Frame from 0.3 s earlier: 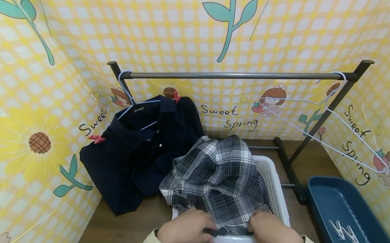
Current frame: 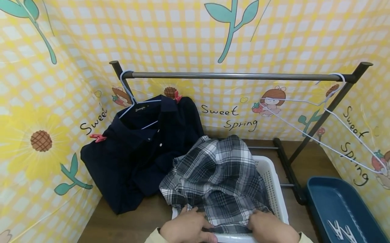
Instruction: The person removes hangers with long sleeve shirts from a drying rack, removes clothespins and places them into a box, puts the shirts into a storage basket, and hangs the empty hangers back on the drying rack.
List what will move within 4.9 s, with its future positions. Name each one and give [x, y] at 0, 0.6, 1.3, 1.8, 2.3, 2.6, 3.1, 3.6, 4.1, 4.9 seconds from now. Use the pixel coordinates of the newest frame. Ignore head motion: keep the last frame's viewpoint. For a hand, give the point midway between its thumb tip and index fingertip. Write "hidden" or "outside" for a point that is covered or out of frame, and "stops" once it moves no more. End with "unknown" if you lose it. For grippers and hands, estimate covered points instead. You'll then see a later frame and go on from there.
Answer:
gray plaid shirt: [216, 182] [218, 182] [218, 182] [219, 183] [225, 182] [225, 182] [225, 182] [221, 183] [219, 183] [220, 187]
left hand: [209, 232] [209, 225] [159, 208] [172, 182] [202, 198] [191, 189] [175, 186] stops
right hand: [245, 231] [242, 225] [255, 200] [268, 193] [269, 193] [269, 193] [253, 168] [230, 154] [235, 158] [219, 214]

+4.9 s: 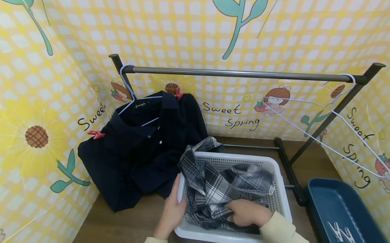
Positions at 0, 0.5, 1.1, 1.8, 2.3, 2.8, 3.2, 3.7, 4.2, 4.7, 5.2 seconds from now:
gray plaid shirt: [221, 187] [220, 186] [215, 186] [218, 188] [219, 192] [221, 194] [226, 194] [229, 194] [228, 192] [231, 195] [233, 197]
right hand: [219, 214] [215, 207] [206, 185] [201, 196] [178, 155] [189, 159] [191, 175] [196, 185] [191, 192] [191, 190] [192, 196]

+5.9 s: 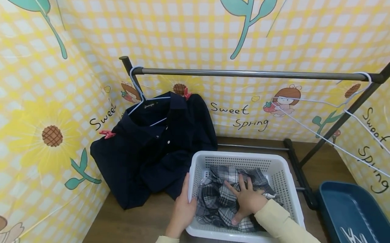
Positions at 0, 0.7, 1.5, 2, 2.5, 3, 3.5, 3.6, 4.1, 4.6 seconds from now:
left hand: [184, 183] [184, 183] [184, 183] [185, 183] [185, 183] [185, 184] [172, 175] [155, 170] [96, 144] [104, 143]
right hand: [222, 199] [230, 189] [274, 190] [278, 190] [282, 189] stops

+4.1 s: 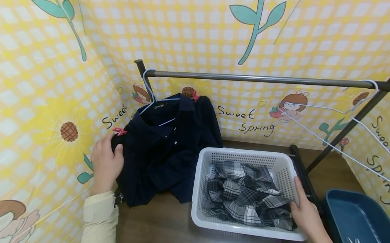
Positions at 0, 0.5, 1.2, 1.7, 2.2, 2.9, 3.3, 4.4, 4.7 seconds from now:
navy blue shirt: [163, 149] [165, 149] [170, 145] [178, 138] [197, 133] [222, 134] [221, 139] [224, 152] [225, 157]
light blue hanger: [155, 103] [156, 104] [160, 98] [169, 93] [206, 101] [225, 100] [224, 108] [229, 128] [230, 134]
red clothespin: [196, 97] [196, 97] [196, 97] [196, 97] [196, 97] [196, 97] [196, 97] [196, 97] [280, 141]
left hand: [111, 137] [118, 137] [113, 130] [122, 123] [152, 120] [174, 117] [173, 123] [176, 135] [175, 141]
right hand: [287, 188] [287, 188] [286, 188] [286, 188] [286, 188] [285, 188] [283, 189] [289, 149] [274, 143]

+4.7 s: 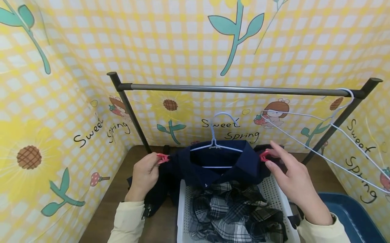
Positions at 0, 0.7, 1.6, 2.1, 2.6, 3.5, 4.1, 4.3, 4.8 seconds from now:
navy blue shirt: [210, 172] [213, 176] [212, 177] [213, 178] [212, 178] [214, 180] [210, 181] [204, 181] [228, 176]
light blue hanger: [215, 146] [215, 149] [212, 150] [212, 151] [213, 152] [217, 153] [218, 153] [219, 153] [225, 155]
red clothespin: [266, 156] [271, 164] [338, 200] [338, 222] [338, 237] [337, 238] stops
red clothespin: [163, 158] [163, 158] [163, 158] [163, 158] [163, 158] [163, 158] [163, 158] [163, 158] [167, 175]
left hand: [156, 158] [160, 163] [158, 165] [158, 166] [158, 167] [161, 169] [162, 171] [163, 171] [166, 172]
right hand: [260, 153] [265, 158] [320, 192] unknown

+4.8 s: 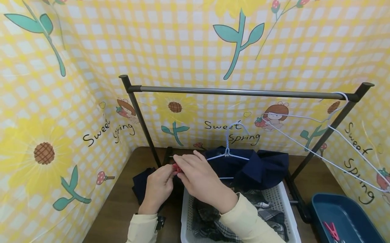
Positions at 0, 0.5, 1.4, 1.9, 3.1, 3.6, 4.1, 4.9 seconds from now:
navy blue shirt: [230, 174] [232, 175] [236, 177] [239, 173] [218, 181] [218, 181] [218, 181] [221, 185]
light blue hanger: [227, 155] [229, 158] [230, 160] [225, 158] [221, 159] [219, 159] [219, 159] [223, 167]
red clothespin: [176, 168] [178, 170] [193, 163] [204, 164] [309, 200] [326, 218] [333, 232] [334, 230]
left hand: [171, 170] [171, 171] [174, 173] [171, 173] [168, 174] [167, 174] [166, 174] [168, 179]
right hand: [170, 166] [170, 171] [183, 163] [194, 164] [295, 197] [315, 220] [317, 214] [265, 177]

